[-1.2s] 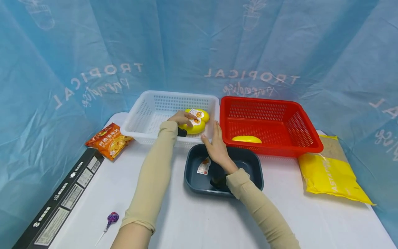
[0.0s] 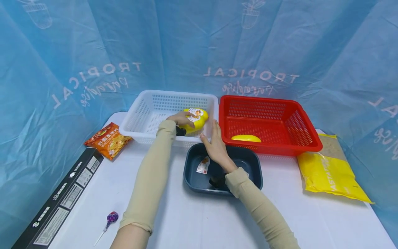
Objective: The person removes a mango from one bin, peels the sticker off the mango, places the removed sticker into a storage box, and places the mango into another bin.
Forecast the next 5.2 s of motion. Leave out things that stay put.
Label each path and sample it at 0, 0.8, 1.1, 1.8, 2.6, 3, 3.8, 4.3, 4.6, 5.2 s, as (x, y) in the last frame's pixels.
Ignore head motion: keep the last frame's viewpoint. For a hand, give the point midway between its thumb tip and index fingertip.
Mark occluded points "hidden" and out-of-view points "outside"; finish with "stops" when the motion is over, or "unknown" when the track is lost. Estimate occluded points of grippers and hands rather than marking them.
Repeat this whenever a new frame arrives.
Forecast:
yellow mango: (192, 123) (192, 111) (193, 109) (192, 115) (191, 125) (195, 141) (198, 165) (203, 173) (211, 183) (214, 187)
white printed fruit sticker: (193, 118) (192, 107) (191, 106) (192, 110) (190, 120) (194, 136) (199, 161) (204, 168) (212, 178) (217, 184)
left hand: (190, 121) (190, 108) (190, 107) (190, 111) (188, 123) (192, 139) (195, 164) (200, 171) (208, 181) (214, 189)

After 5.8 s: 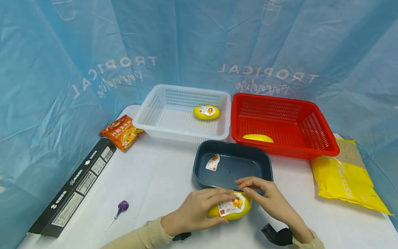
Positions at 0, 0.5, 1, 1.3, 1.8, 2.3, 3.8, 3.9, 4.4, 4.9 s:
yellow mango: (229, 206) (227, 221) (225, 221) (225, 220) (226, 221) stops
white printed fruit sticker: (231, 204) (229, 218) (228, 218) (228, 217) (229, 218) (229, 218) (229, 215) (229, 215) (261, 202) (239, 177)
left hand: (227, 208) (225, 221) (222, 219) (222, 218) stops
right hand: (236, 189) (235, 195) (232, 205) (229, 210) (230, 209) (231, 211) (233, 214) (233, 214) (268, 196) (241, 173)

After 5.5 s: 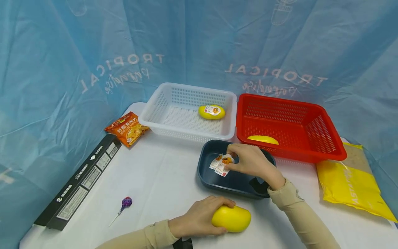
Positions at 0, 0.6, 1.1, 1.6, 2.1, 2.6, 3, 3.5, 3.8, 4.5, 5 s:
yellow mango: (231, 219) (231, 219) (231, 219) (231, 219) (231, 218) (231, 216) (231, 216) (231, 218) (234, 222) (242, 161) (252, 136)
white printed fruit sticker: (225, 165) (214, 172) (211, 173) (212, 174) (215, 175) stops
left hand: (226, 217) (227, 217) (227, 217) (227, 217) (226, 217) (226, 214) (228, 215) (228, 217) (229, 219) (237, 161) (247, 135)
right hand: (223, 165) (210, 170) (207, 172) (209, 168) (227, 155) (246, 152) (272, 145) (301, 139) (315, 141) (321, 147) (320, 147)

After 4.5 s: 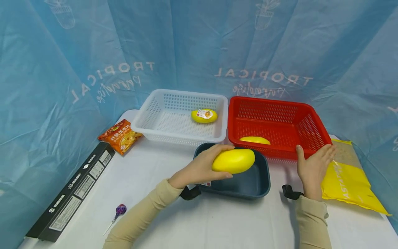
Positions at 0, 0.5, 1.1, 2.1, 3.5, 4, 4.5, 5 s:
yellow mango: (233, 161) (242, 137) (250, 131) (256, 123) (257, 121) (258, 122) (256, 125) (253, 128)
left hand: (228, 162) (237, 136) (244, 130) (249, 121) (251, 119) (252, 120) (252, 123) (250, 126)

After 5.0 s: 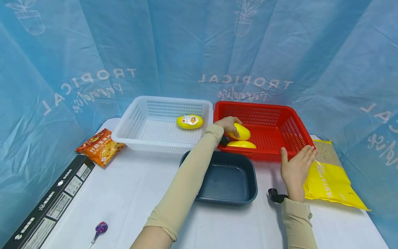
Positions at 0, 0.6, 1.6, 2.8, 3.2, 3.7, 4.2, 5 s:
left hand: (235, 130) (235, 132) (230, 132) (233, 133) (235, 132) (227, 132) (197, 121) (156, 127)

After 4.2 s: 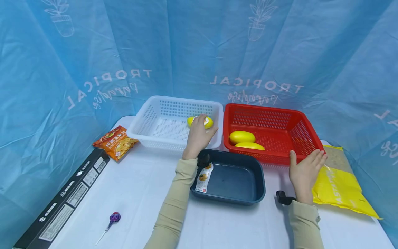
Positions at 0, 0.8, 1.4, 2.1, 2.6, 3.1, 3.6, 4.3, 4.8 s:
left hand: (208, 121) (169, 125) unknown

